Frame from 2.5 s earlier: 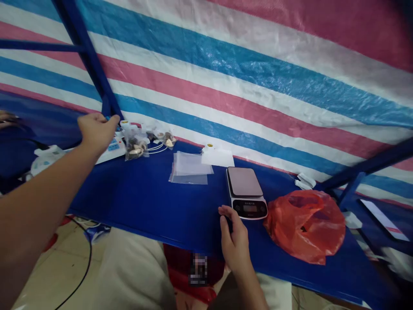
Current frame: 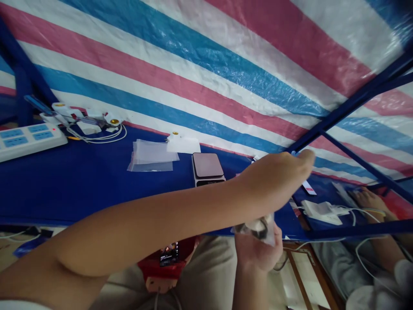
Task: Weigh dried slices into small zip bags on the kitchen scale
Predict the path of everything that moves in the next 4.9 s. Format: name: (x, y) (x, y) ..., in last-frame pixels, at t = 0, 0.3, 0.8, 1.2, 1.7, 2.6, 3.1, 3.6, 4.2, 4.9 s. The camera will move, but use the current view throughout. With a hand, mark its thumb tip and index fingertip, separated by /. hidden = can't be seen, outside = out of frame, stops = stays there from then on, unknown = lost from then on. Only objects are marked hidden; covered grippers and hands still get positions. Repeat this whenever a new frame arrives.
clear zip bag: (256, 229) (251, 216) (301, 208) (272, 198) (288, 202) (260, 190) (261, 188) (262, 187) (260, 186) (278, 171)
clear zip bag: (261, 231) (254, 218) (304, 210) (274, 200) (288, 203) (262, 191) (263, 189) (263, 188) (261, 187) (278, 174)
red plastic bag: (240, 176) (249, 184) (261, 195) (241, 191) (235, 192) (239, 199) (241, 202) (242, 202) (242, 199) (245, 195)
left hand: (296, 180)/(304, 176) (290, 173)/(289, 166) (255, 190)/(264, 171) (250, 175)/(258, 160) (246, 188)/(260, 172) (241, 178)/(246, 179) (250, 182)/(249, 182) (245, 177)/(246, 180) (244, 173)/(246, 173) (246, 167)/(249, 161)
right hand: (275, 219)/(263, 198) (265, 211)/(260, 197) (306, 211)/(322, 211) (273, 191)/(282, 185) (284, 200)/(281, 190) (252, 194)/(250, 175) (251, 188)/(250, 181) (247, 188)/(252, 174) (257, 177)/(260, 177) (293, 163)/(297, 165)

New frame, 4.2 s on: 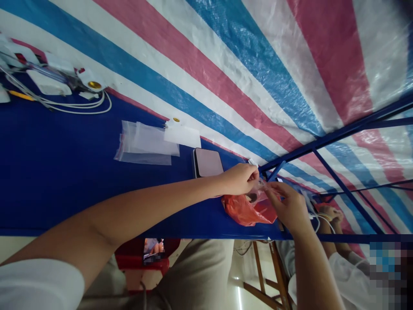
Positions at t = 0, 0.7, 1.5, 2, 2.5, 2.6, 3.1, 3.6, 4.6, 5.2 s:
clear zip bag: (259, 193) (277, 181) (234, 194) (141, 187) (135, 191) (138, 193) (121, 203) (136, 197) (149, 134) (159, 138)
clear zip bag: (261, 195) (278, 185) (239, 219) (158, 199) (191, 156) stops
left hand: (254, 182)/(257, 183) (257, 177)/(261, 170) (235, 180)/(231, 170) (133, 179)/(123, 167) (118, 178)/(116, 163) (124, 179)/(123, 163) (126, 185)/(122, 181) (123, 195)/(113, 186) (139, 115)/(126, 107) (189, 157)/(184, 150)
right hand: (266, 188)/(266, 187) (303, 182)/(302, 182) (283, 193)/(277, 192) (191, 192)/(190, 189) (216, 152)/(221, 145) (213, 154)/(222, 145) (118, 205)/(141, 175) (145, 201)/(161, 177) (177, 202)/(175, 188) (178, 203)/(175, 190)

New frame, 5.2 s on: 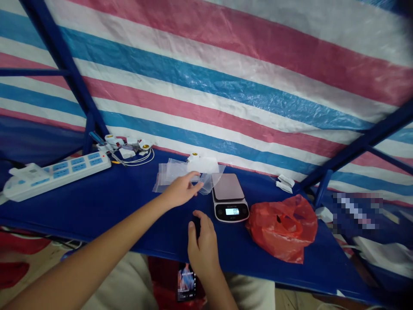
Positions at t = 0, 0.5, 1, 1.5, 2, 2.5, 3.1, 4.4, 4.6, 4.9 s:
clear zip bag: (210, 180) (194, 203) (169, 222) (171, 216) (182, 171) (183, 171) hidden hidden hidden hidden
stack of clear zip bags: (172, 175) (172, 175) (172, 175) (172, 175) (172, 175) (172, 175) (181, 175) (168, 169) (168, 171) (169, 172)
left hand: (201, 182)/(199, 176) (184, 202)/(184, 205) (154, 227)/(160, 227) (151, 222)/(158, 218) (173, 169)/(175, 171) (164, 164)/(155, 161) (172, 175)/(163, 167) (161, 168)/(159, 168) stops
right hand: (194, 224)/(193, 212) (205, 246)/(196, 237) (164, 229)/(175, 206) (205, 226)/(200, 218) (213, 228)/(205, 229) (211, 229)/(204, 229) (209, 230)/(203, 230) (185, 189)/(199, 178) (181, 169)/(198, 164) (185, 171)/(188, 171)

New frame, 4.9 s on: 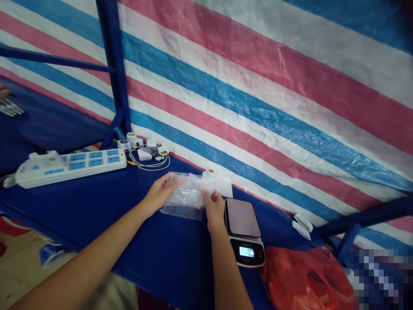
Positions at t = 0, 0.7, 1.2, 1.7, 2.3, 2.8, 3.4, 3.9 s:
stack of clear zip bags: (190, 190) (192, 190) (184, 200) (189, 203) (194, 189) (194, 192) (194, 194) (191, 191)
flat clear zip bag: (182, 212) (178, 207) (143, 173) (139, 178) stops
left hand: (182, 180)/(180, 180) (178, 169)/(176, 171) (138, 153)/(133, 144) (185, 190)/(172, 177) (183, 184)/(175, 176) (183, 199)/(178, 168) (180, 201)/(179, 170) (179, 194)/(178, 171)
right hand: (204, 190)/(205, 190) (208, 196)/(209, 196) (203, 199)/(207, 194) (203, 204)/(206, 197) (202, 194)/(209, 189) stops

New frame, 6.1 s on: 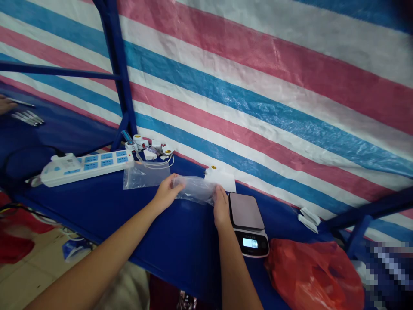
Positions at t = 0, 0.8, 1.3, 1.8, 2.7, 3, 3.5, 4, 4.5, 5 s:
left hand: (185, 184)/(182, 181) (183, 191)/(184, 180) (182, 185)/(181, 180) (185, 186)/(183, 177) (178, 190)/(184, 177) (178, 186)/(183, 182) (183, 188)/(183, 176) (184, 189)/(185, 177) stops

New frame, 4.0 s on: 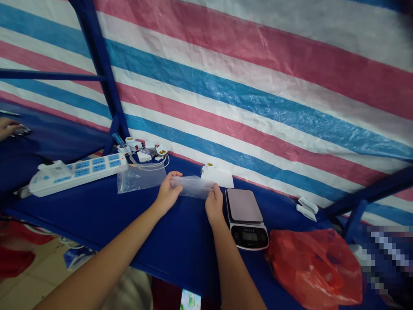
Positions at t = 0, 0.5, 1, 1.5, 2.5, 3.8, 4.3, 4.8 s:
stack of clear zip bags: (193, 186) (194, 186) (192, 187) (194, 188) (196, 190) (155, 171) (145, 174) (162, 180)
left hand: (180, 188)/(181, 176) (182, 188)/(181, 175) (182, 189)/(183, 176) (182, 187)/(181, 177) (188, 187)/(187, 177) (145, 166)/(144, 160) (130, 172)/(125, 166) (152, 173)/(145, 170)

